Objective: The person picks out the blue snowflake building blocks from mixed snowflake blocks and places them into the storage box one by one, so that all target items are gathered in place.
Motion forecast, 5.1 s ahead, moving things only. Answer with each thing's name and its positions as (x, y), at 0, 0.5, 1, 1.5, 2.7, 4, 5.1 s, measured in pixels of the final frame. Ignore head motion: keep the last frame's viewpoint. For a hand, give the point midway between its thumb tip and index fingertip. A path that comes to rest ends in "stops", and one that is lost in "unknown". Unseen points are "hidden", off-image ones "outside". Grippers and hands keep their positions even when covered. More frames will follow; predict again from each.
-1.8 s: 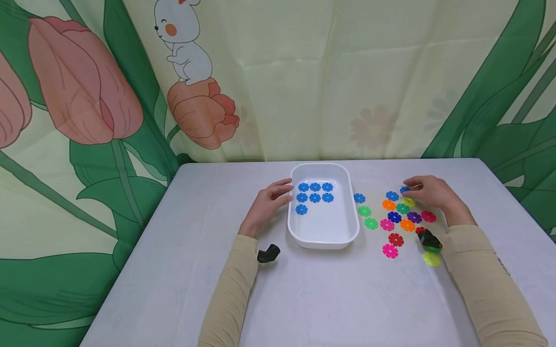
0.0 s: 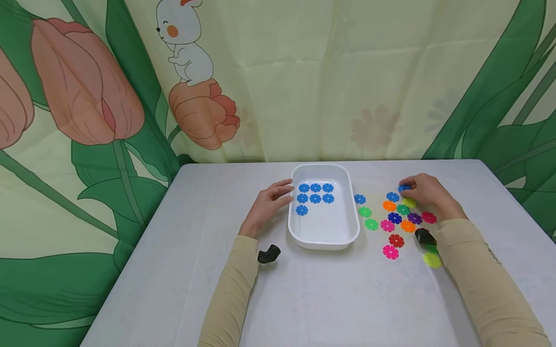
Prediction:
blue snowflake block: (404, 188) (402, 187) (393, 179) (371, 172) (326, 164) (310, 186) (313, 204)
right hand: (405, 189) (404, 188) (393, 183) (371, 175) (327, 166) (311, 187) (315, 205)

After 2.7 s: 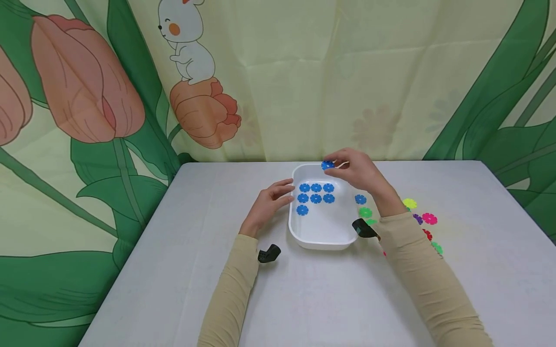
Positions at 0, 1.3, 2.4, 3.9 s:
blue snowflake block: (328, 165) (311, 186) (314, 204) (314, 210)
right hand: (329, 167) (312, 187) (316, 206) (314, 206)

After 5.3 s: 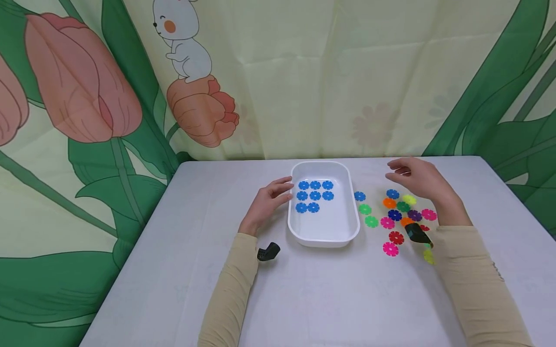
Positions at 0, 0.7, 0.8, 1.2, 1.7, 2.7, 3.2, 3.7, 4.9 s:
right hand: (390, 172) (396, 183) (395, 184) (394, 186) (396, 194) (390, 191) (389, 190) stops

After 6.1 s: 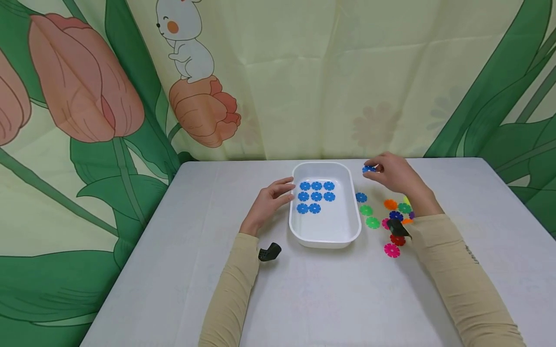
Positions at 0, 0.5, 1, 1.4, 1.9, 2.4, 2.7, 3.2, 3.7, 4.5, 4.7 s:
blue snowflake block: (368, 170) (356, 168) (346, 168) (336, 168) (324, 173) (321, 184) (322, 186) (322, 190) (322, 194) (324, 203) (324, 203)
right hand: (368, 172) (358, 171) (346, 171) (337, 172) (325, 177) (320, 186) (321, 190) (321, 195) (322, 199) (325, 206) (325, 206)

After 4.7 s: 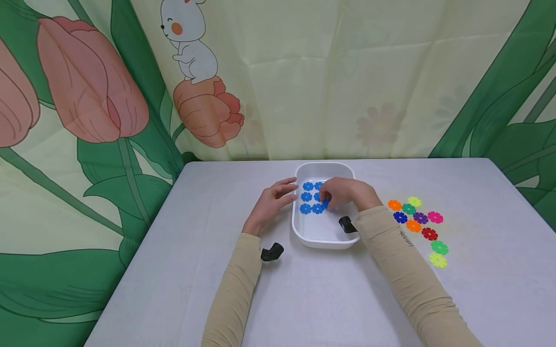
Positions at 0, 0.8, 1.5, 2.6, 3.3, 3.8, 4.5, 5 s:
right hand: (328, 207) (328, 202) (358, 168) (373, 193) (367, 196) stops

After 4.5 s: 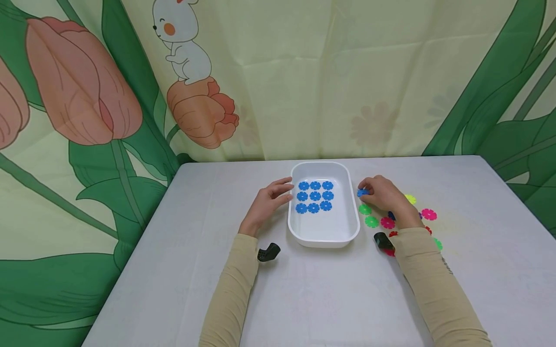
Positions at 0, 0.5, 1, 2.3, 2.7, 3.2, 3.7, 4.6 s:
blue snowflake block: (363, 193) (363, 193) (364, 192) (329, 168) (315, 175) (305, 185) (303, 198) (300, 217)
right hand: (364, 194) (363, 194) (365, 194) (330, 172) (317, 177) (309, 187) (305, 201) (302, 218)

